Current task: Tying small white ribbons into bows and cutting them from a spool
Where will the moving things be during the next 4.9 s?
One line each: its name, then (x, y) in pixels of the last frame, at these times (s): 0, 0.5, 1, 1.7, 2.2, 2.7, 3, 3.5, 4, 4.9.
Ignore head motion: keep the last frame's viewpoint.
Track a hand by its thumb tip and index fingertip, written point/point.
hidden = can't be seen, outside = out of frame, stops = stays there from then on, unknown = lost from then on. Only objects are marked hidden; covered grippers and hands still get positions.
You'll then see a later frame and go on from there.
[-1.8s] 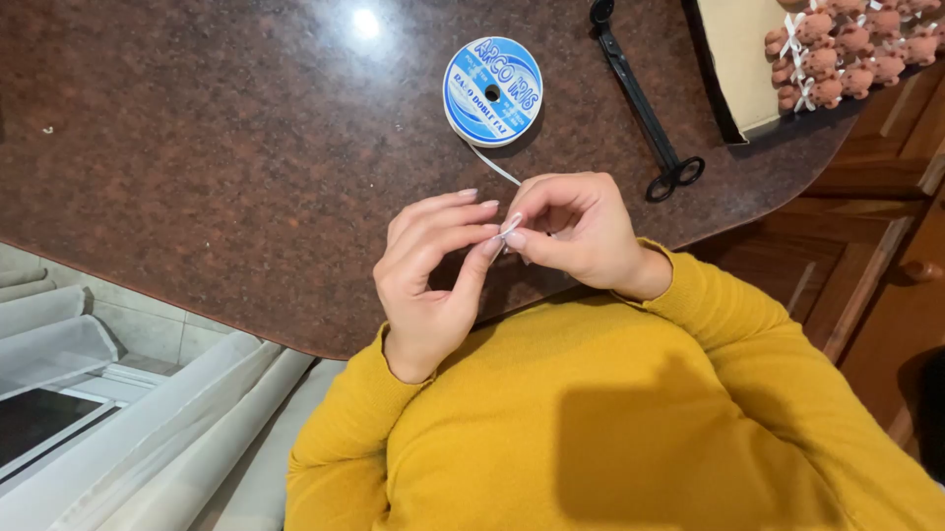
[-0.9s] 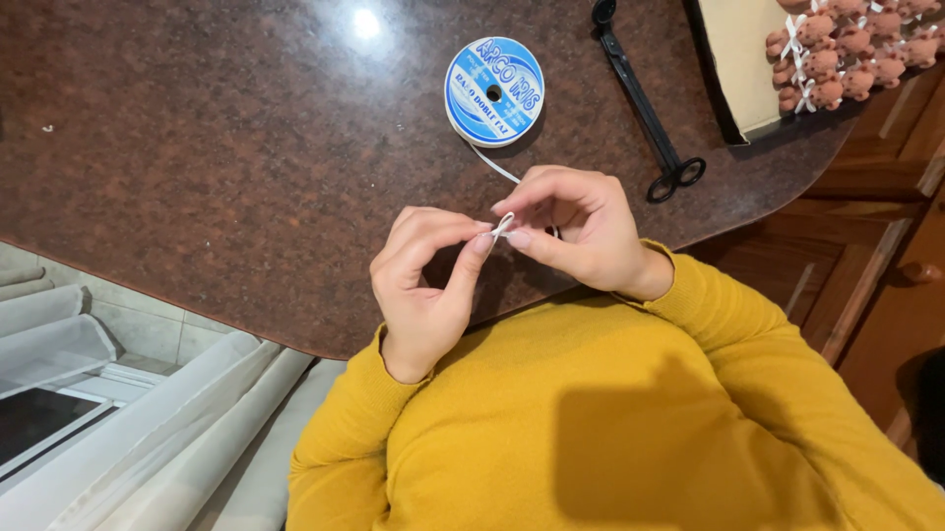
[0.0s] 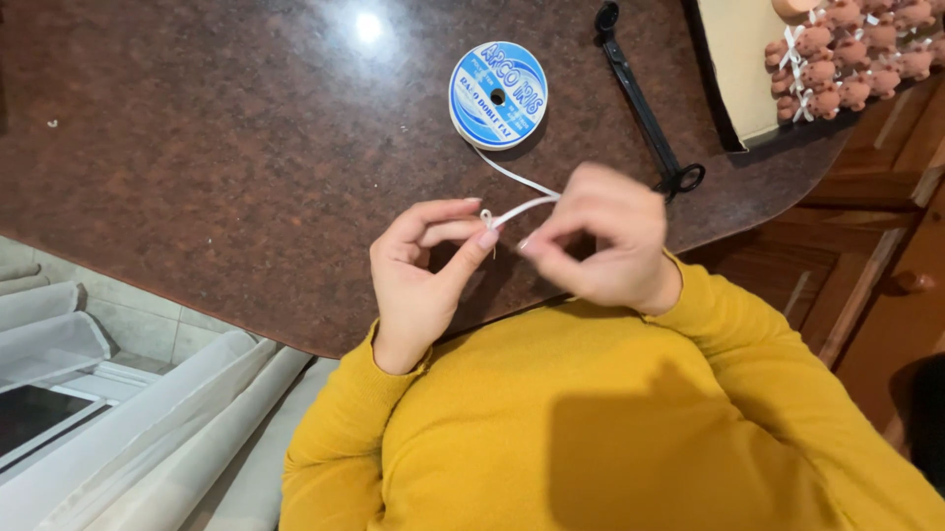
small white ribbon bow: (490, 223) (490, 226) (491, 231) (508, 247) (492, 241) (494, 228) (498, 229) (507, 226) (511, 237) (515, 239)
long white ribbon strand: (532, 184) (522, 179) (520, 178) (505, 168) stops
left hand: (496, 234)/(476, 200) (492, 234)/(470, 202) (490, 237)/(467, 212) (504, 254)/(482, 209) (498, 252)/(460, 207) (492, 235)/(448, 202) (489, 236)/(444, 202) (495, 242)/(455, 217) (506, 253)/(461, 227) (505, 258)/(458, 239)
right hand: (510, 238)/(527, 244) (490, 250)/(499, 259) (490, 261)/(497, 265) (505, 254)/(514, 242) (502, 238)/(509, 236) (500, 239)/(513, 238) (502, 239)/(515, 241) (512, 227)/(520, 225) (512, 239)/(521, 237) (517, 242)/(525, 239)

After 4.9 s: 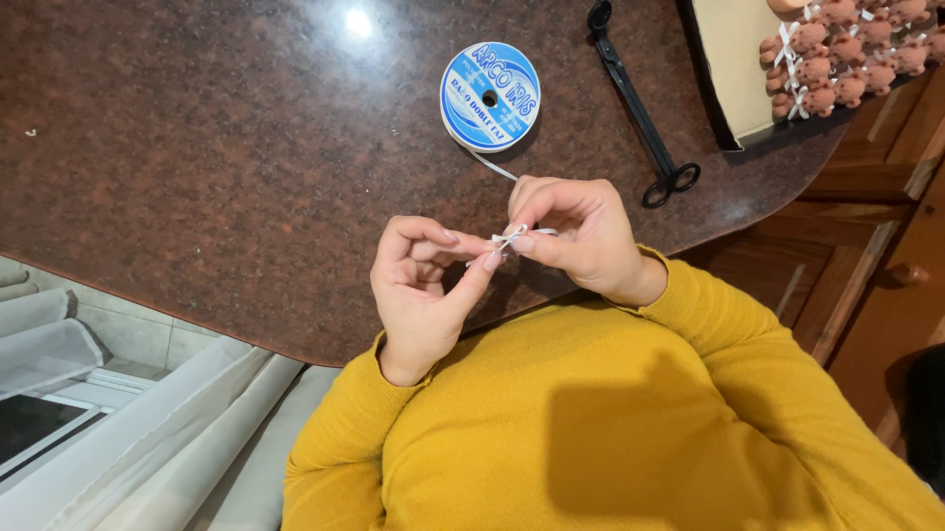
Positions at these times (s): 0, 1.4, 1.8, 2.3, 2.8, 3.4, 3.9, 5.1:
small white ribbon bow: (506, 239) (490, 234) (496, 233) (494, 235) (494, 236) (487, 238) (490, 228) (499, 235)
left hand: (497, 258)/(450, 240) (478, 238)/(477, 227) (489, 242)/(487, 236) (491, 237)/(487, 232) (483, 234)/(487, 236) (467, 236)/(477, 242) (462, 233)/(473, 225) (504, 245)/(498, 226)
right hand: (508, 242)/(517, 239) (498, 230)/(498, 230) (495, 236)/(500, 230) (492, 237)/(492, 229) (496, 241)/(503, 235) (497, 231)/(503, 239) (501, 238)/(508, 235) (501, 234)/(507, 233)

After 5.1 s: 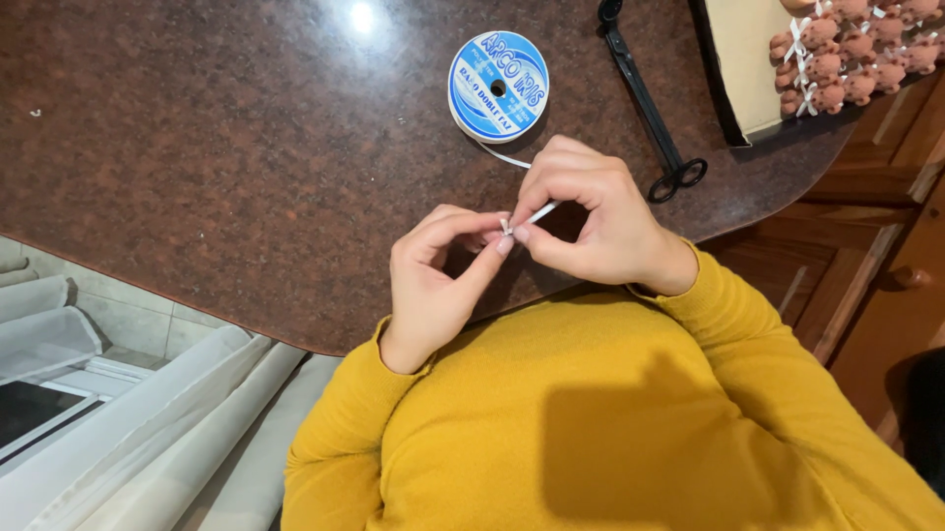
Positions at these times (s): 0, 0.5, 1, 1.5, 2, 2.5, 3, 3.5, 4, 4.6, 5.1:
small white ribbon bow: (506, 229) (489, 220) (492, 224) (492, 224) (489, 225) (506, 225) (503, 225) (506, 231) (514, 243) (511, 242) (506, 237)
long white ribbon strand: (511, 159) (532, 160) (544, 162) (544, 163) (545, 163) (525, 158) (523, 156) (521, 160) (524, 160) (523, 165) (535, 167)
left hand: (511, 238)/(506, 220) (499, 231)/(493, 217) (494, 227)/(495, 222) (491, 228)/(491, 225) (488, 228)/(488, 225) (495, 233)/(476, 199) (494, 237)/(477, 208) (493, 242)/(463, 224) (518, 258)/(497, 218) (515, 246)/(511, 231) (510, 239)/(503, 223)
right hand: (509, 228)/(516, 226) (498, 232)/(505, 226) (497, 236)/(505, 238) (495, 235)/(505, 240) (497, 236)/(502, 241) (514, 221)/(517, 218) (503, 226)/(510, 228) (504, 238)/(509, 225) (509, 236)/(520, 238) (512, 245)/(514, 224) (518, 232)/(540, 174)

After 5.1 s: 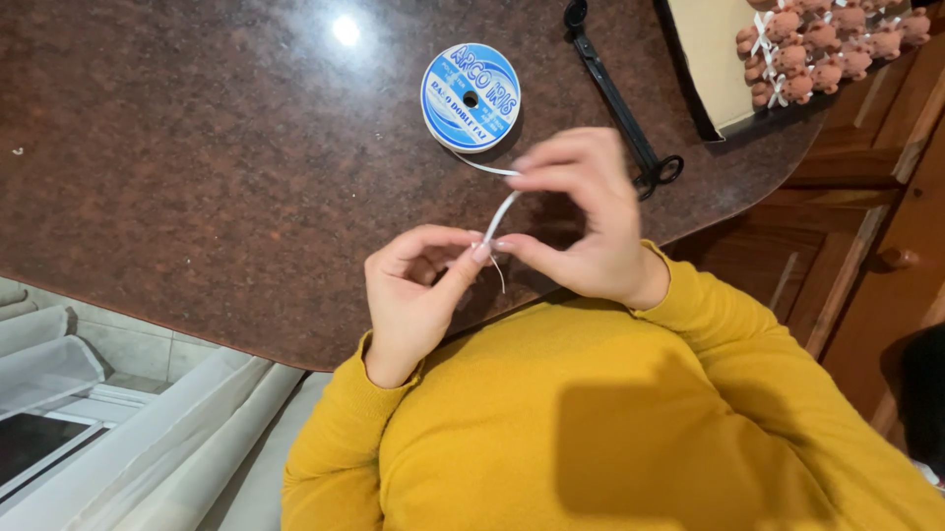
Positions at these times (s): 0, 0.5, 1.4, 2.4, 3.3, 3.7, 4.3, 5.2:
black wick trimmer scissors: (616, 108) (616, 108) (620, 274) (556, 280) (557, 284) (570, 282) (563, 317) (432, 207)
small white ribbon bow: (483, 246) (465, 248) (463, 241) (469, 256) (467, 256) (464, 255) (423, 222) (469, 237)
long white ribbon strand: (506, 176) (530, 187) (513, 187) (522, 192) (520, 188) (498, 212) stops
left hand: (487, 248)/(479, 233) (467, 258)/(448, 233) (462, 247)/(431, 228) (471, 260)/(438, 232) (473, 261)/(440, 228) (464, 256)/(427, 226) (417, 229)/(366, 226) (482, 260)/(471, 235)
right hand: (490, 241)/(508, 183) (641, 186)/(662, 151) (691, 329)/(656, 285) (628, 330)/(606, 301) (612, 331)/(608, 307) (645, 336)/(612, 298) (653, 362)/(612, 304) (485, 258)/(502, 217)

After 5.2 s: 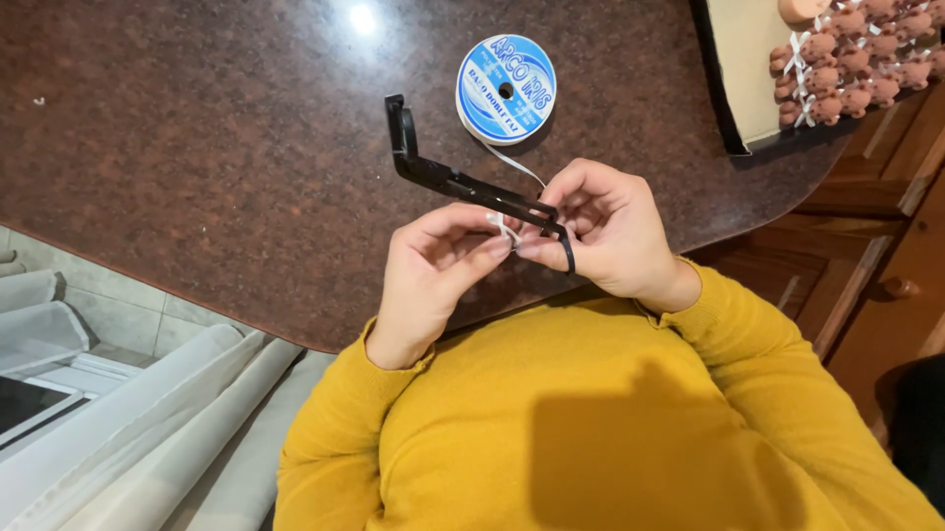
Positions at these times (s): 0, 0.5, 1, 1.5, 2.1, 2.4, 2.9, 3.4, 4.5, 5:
black wick trimmer scissors: (472, 190) (445, 214) (578, 222) (559, 252) (572, 250) (576, 252) (577, 258) (573, 255) (630, 145) (646, 121)
small white ribbon bow: (501, 226) (502, 241) (414, 208) (418, 207) (436, 211) (446, 214) (448, 218) (446, 215) (443, 203) (461, 197)
left hand: (512, 250)/(503, 224) (511, 246)/(505, 229) (441, 206)/(446, 206) (446, 208)/(444, 219) (454, 219)/(461, 214) (463, 220)/(472, 216) (466, 225)/(473, 225) (464, 223)/(474, 227) (461, 211)/(471, 210) (474, 203)/(475, 206)
right hand: (514, 249)/(534, 208) (523, 250)/(536, 212) (655, 292)/(617, 231) (623, 316)/(608, 248) (645, 309)/(629, 253) (652, 309)/(633, 253) (652, 308)/(636, 263) (650, 304)/(640, 267) (649, 216)/(681, 199) (658, 171)/(693, 157)

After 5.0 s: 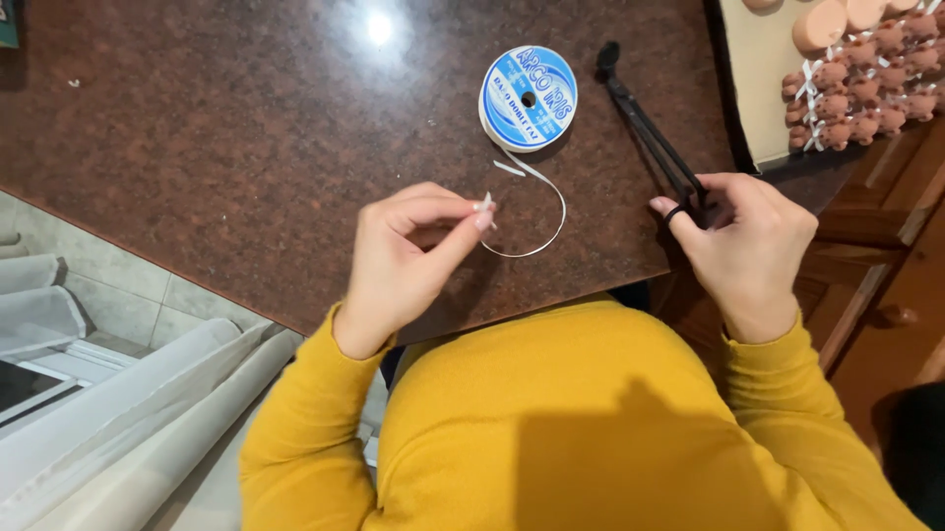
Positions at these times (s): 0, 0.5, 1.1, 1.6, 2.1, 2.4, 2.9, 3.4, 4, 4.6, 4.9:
ribbon spool with blue label: (527, 99) (527, 99) (527, 99) (527, 99) (527, 99) (550, 130) (551, 97) (558, 102) (563, 111) stops
black wick trimmer scissors: (654, 145) (628, 121) (655, 120) stops
small white ribbon bow: (484, 208) (444, 117) (471, 115) stops
long white ribbon strand: (563, 209) (563, 209) (561, 235) (489, 72) (616, 166) (609, 322) (588, 312) (601, 310) (569, 267) (558, 180) (582, 194)
short white ribbon offcut: (509, 168) (509, 168) (509, 168) (509, 168) (509, 168) (509, 168) (509, 168) (511, 161) (500, 94) stops
left hand: (489, 215)/(491, 218) (434, 119)/(432, 127) (536, 264)/(539, 231) (473, 75)/(476, 87) (557, 208)/(555, 218) (547, 368)/(549, 368) (522, 497)/(545, 498) (556, 370)/(552, 369) (515, 286)/(526, 277) (527, 205)/(545, 210) (530, 221)/(537, 223)
right hand: (663, 193)/(697, 181) (657, 202)/(683, 150) (565, 225)/(569, 226) (490, 63)/(498, 67) (654, 105)/(677, 120) (618, 324)/(621, 310) (606, 158)/(538, 141) (546, 195)/(513, 180) (503, 219)/(498, 228) (568, 173)/(575, 173) (602, 163)/(551, 168)

